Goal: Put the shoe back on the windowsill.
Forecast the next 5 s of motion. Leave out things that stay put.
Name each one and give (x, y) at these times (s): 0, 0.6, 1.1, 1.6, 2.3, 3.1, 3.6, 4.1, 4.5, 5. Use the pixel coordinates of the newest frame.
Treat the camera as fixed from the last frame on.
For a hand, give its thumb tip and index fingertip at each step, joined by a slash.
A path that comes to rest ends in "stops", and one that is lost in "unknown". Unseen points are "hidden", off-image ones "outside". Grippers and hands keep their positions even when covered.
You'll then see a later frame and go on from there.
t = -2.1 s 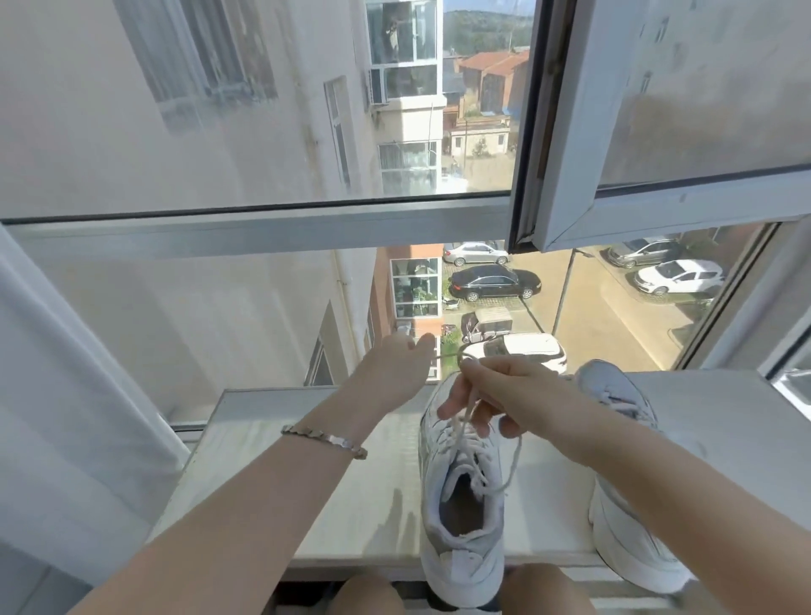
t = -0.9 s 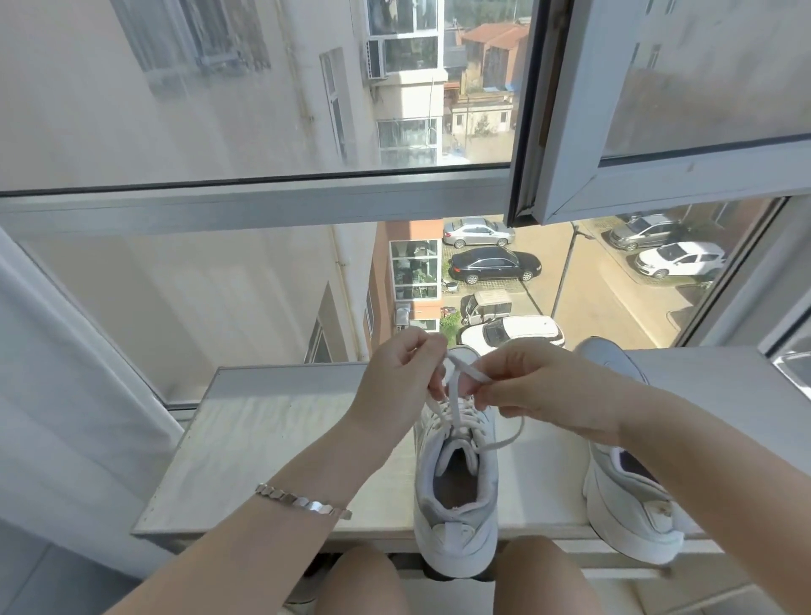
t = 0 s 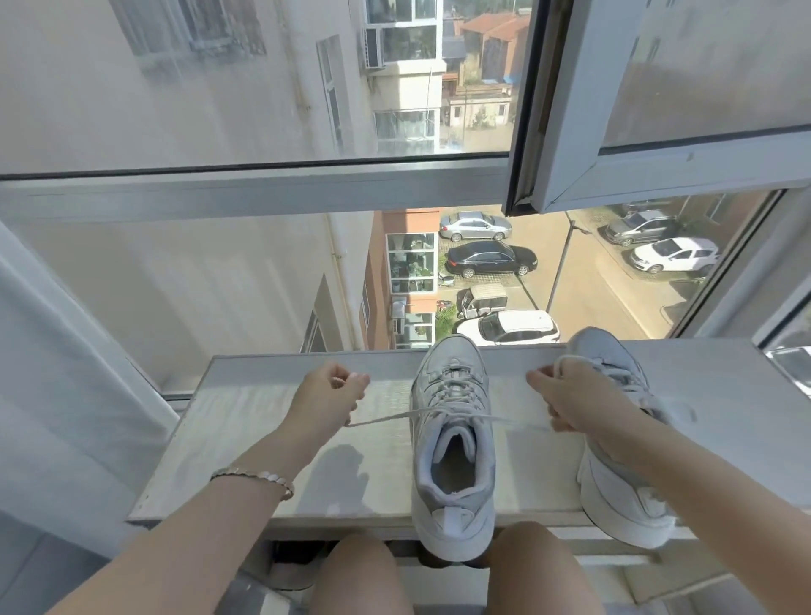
left hand: (362, 368)/(354, 383) (428, 395)/(426, 408) (438, 380)/(418, 413) (468, 342)/(443, 352) (478, 403)/(460, 408) (459, 396)/(464, 397) (418, 388)/(424, 395) (403, 399)/(380, 429) (398, 403)/(388, 441) (387, 401)/(396, 432)
right hand: (530, 368)/(540, 384) (469, 427)/(483, 429) (493, 353)/(499, 378) (431, 387)/(449, 414) (461, 376)/(467, 371) (468, 420)/(452, 423) (487, 396)/(488, 415) (509, 383)/(561, 413) (536, 382)/(585, 406) (507, 391)/(515, 379)

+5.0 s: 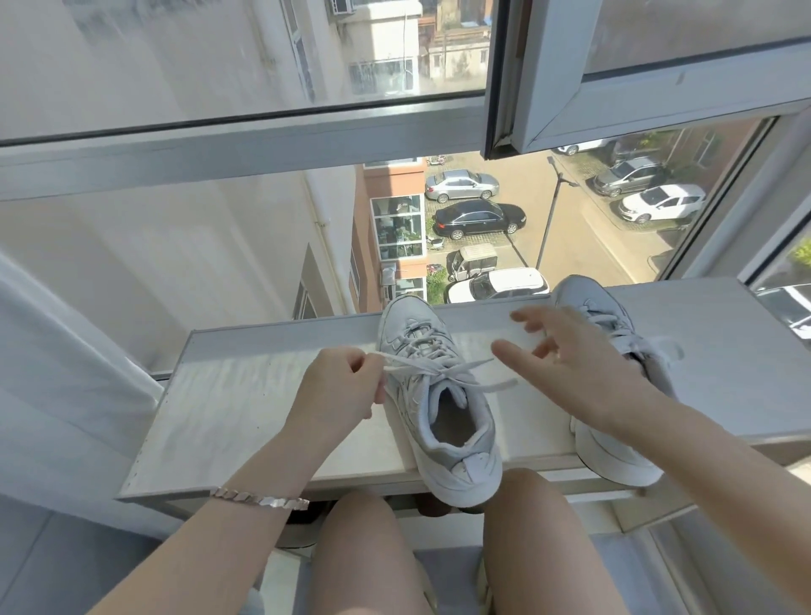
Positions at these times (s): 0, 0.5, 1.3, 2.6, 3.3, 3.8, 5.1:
white sneaker: (438, 401) (418, 409) (436, 402) (447, 400) (549, 387) (620, 426) (645, 488)
white sneaker: (616, 370) (616, 370) (616, 370) (612, 379) (646, 357) (708, 374) (729, 463)
left hand: (371, 361)/(382, 392) (447, 320)/(459, 338) (418, 350)/(414, 363) (436, 398)/(425, 361) (548, 362)/(536, 342) (603, 424)/(615, 405) (681, 551)/(640, 479)
right hand: (491, 341)/(500, 329) (414, 413)/(437, 436) (441, 350)/(466, 364) (632, 393)/(634, 382) (574, 385)/(593, 368) (656, 418)/(675, 393) (669, 470)/(660, 435)

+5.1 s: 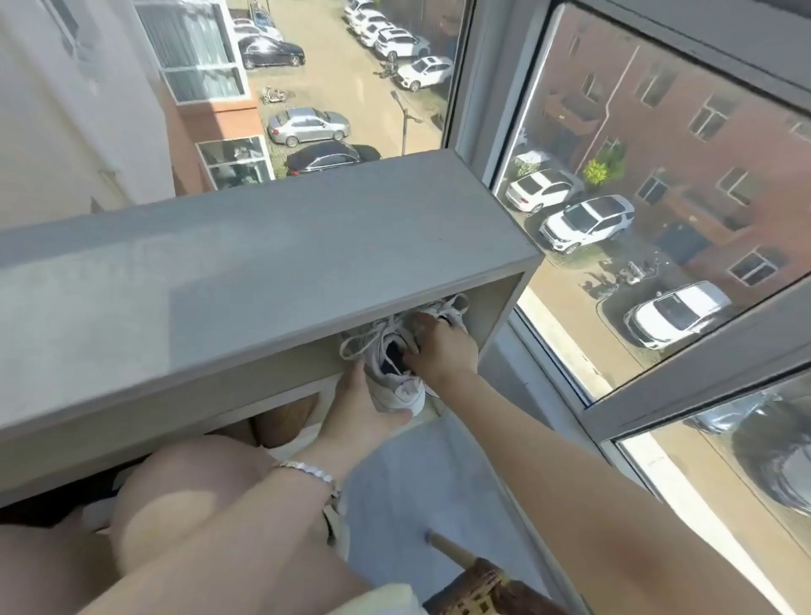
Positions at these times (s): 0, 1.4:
white sneaker: (390, 368) (392, 337)
left hand: (412, 414)/(384, 361) (394, 376)/(366, 333)
right hand: (412, 345)/(406, 316) (455, 363)/(461, 326)

